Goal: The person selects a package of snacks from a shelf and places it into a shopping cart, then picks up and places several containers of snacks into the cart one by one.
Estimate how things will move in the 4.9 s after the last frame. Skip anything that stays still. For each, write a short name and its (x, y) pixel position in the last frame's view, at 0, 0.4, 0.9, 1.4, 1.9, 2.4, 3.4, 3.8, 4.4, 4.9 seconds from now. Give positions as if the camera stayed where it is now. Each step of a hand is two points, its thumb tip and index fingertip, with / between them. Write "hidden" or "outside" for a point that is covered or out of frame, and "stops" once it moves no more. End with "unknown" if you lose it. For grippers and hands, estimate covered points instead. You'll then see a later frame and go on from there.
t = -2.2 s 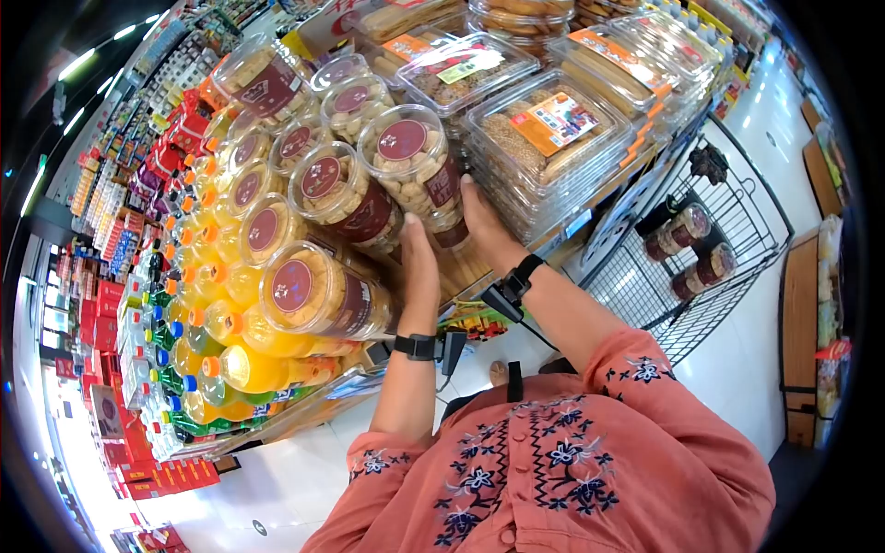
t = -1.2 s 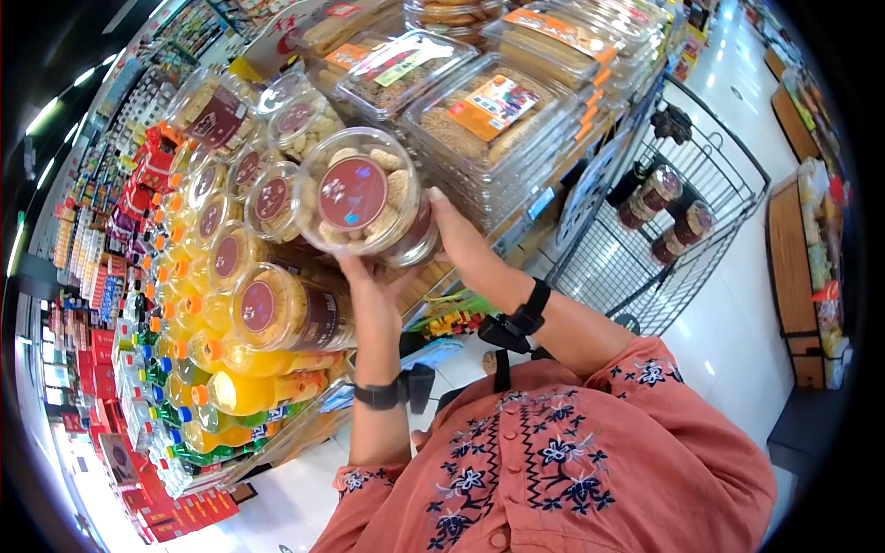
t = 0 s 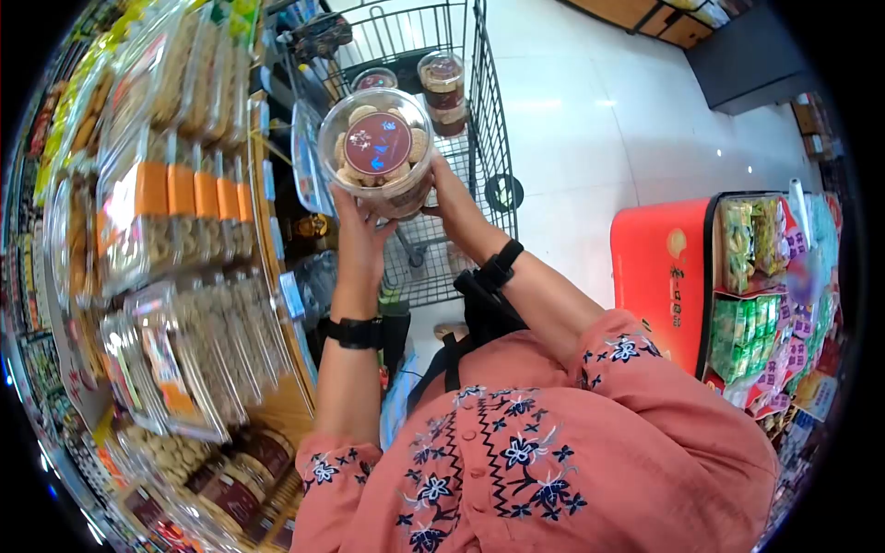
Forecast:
stack of clear tubs of round cookies: (380, 156) (410, 130) (415, 128) (415, 122) (420, 117) stops
stack of clear tubs of oblong biscuits: (242, 484) (242, 484) (242, 484) (242, 484) (242, 484) (242, 484) (230, 480) (229, 480) (261, 527) (278, 460)
left hand: (341, 184)/(351, 175) (378, 127)/(391, 129) (390, 123)/(399, 125) (382, 119)/(397, 131) (360, 182)/(373, 181) (264, 494)/(261, 463) (272, 489)/(273, 473) (256, 515)/(259, 488) (274, 530)/(266, 506) (275, 485)/(271, 440)
right hand: (437, 148)/(415, 150) (443, 118)/(428, 122) (440, 116)/(429, 122) (440, 121)/(432, 130) (398, 142)/(385, 157) (271, 450)/(279, 450) (210, 467)/(227, 467) (205, 466)/(226, 461) (232, 485)/(252, 490) (292, 432)/(293, 419)

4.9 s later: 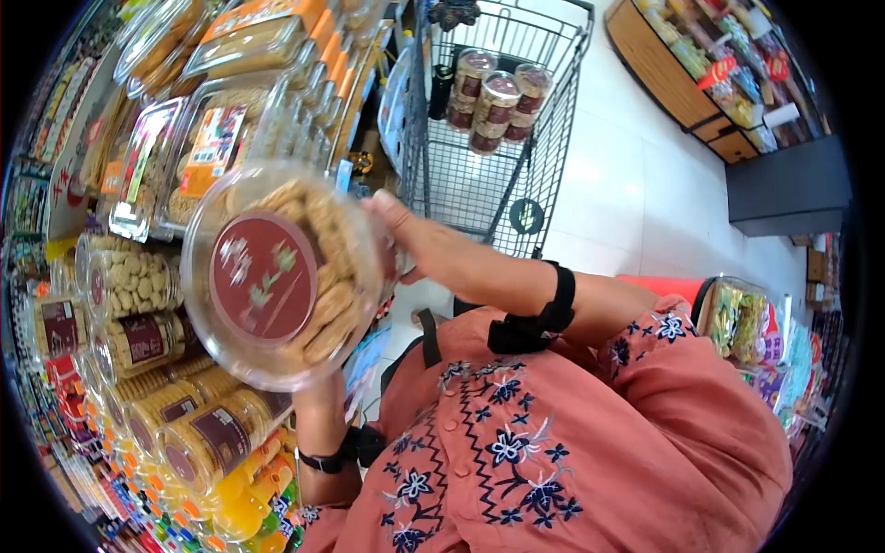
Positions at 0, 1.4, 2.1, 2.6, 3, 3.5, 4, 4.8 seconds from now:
stack of clear tubs of oblong biscuits: (290, 276) (451, 108) stops
stack of clear tubs of pale round cookies: (138, 282) (138, 282) (138, 282) (138, 282) (138, 282) (140, 283) (153, 287) (88, 334)
left hand: (280, 290)/(294, 254) (433, 100)/(439, 104) (458, 92)/(466, 102) (156, 315)/(213, 265) (176, 323)/(182, 317) (165, 316)/(172, 294) (162, 333)/(171, 312) (103, 400)/(103, 352)
right hand: (384, 194)/(351, 222) (475, 109)/(463, 112) (469, 112)/(459, 119) (301, 217)/(298, 246) (177, 279)/(178, 277) (170, 253)/(180, 251) (173, 251)/(183, 257) (116, 289)/(116, 302)

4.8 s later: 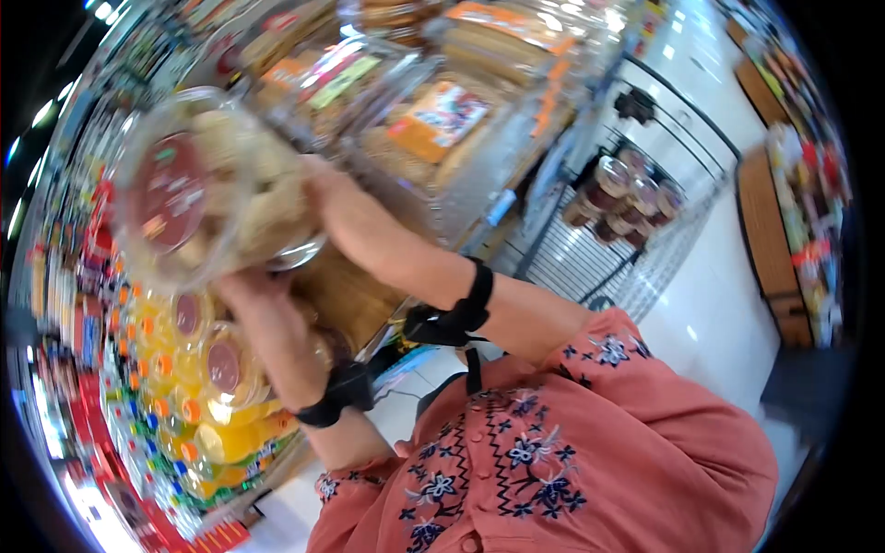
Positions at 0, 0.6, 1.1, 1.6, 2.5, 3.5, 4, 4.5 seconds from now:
stack of clear tubs of pale round cookies: (221, 191) (660, 82) (660, 222) (657, 231) (649, 242) (661, 231) stops
left hand: (199, 263)/(220, 218) (681, 70)/(630, 55) (642, 208)/(640, 216) (642, 216)/(639, 227) (630, 246)/(627, 244) (642, 234)/(638, 243) (667, 219)/(657, 227) (640, 165)/(637, 168)
right hand: (304, 173)/(281, 183) (743, 155)/(696, 113) (679, 249)/(660, 241) (669, 248)/(658, 245) (639, 257)/(643, 262) (598, 272)/(593, 283) (603, 261)/(597, 274) (606, 214)/(586, 232)

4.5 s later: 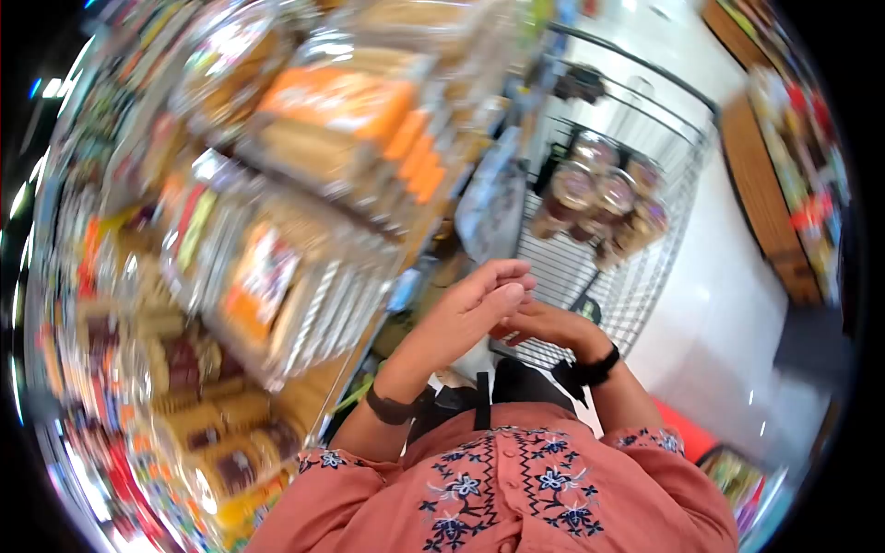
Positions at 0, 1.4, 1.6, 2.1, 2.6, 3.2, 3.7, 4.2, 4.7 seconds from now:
stack of clear tubs of biscuit sticks: hidden (168, 372) (174, 369) (174, 375) (198, 400) (234, 472) (326, 480) (526, 373) (604, 270)
left hand: (515, 285)/(527, 268) (209, 382)/(213, 369) (212, 388)/(222, 372) (186, 394)/(204, 363) (207, 420)/(224, 385) (237, 477)/(251, 438) (297, 464)/(337, 422) (465, 357)/(489, 330) (574, 256)/(580, 258)
right hand: (501, 314)/(490, 323) (191, 343)/(200, 339) (200, 336)/(208, 335) (191, 334)/(212, 334) (229, 355)/(244, 354) (274, 426)/(281, 411) (397, 431)/(370, 412) (586, 365)/(541, 335) (630, 282)/(606, 274)

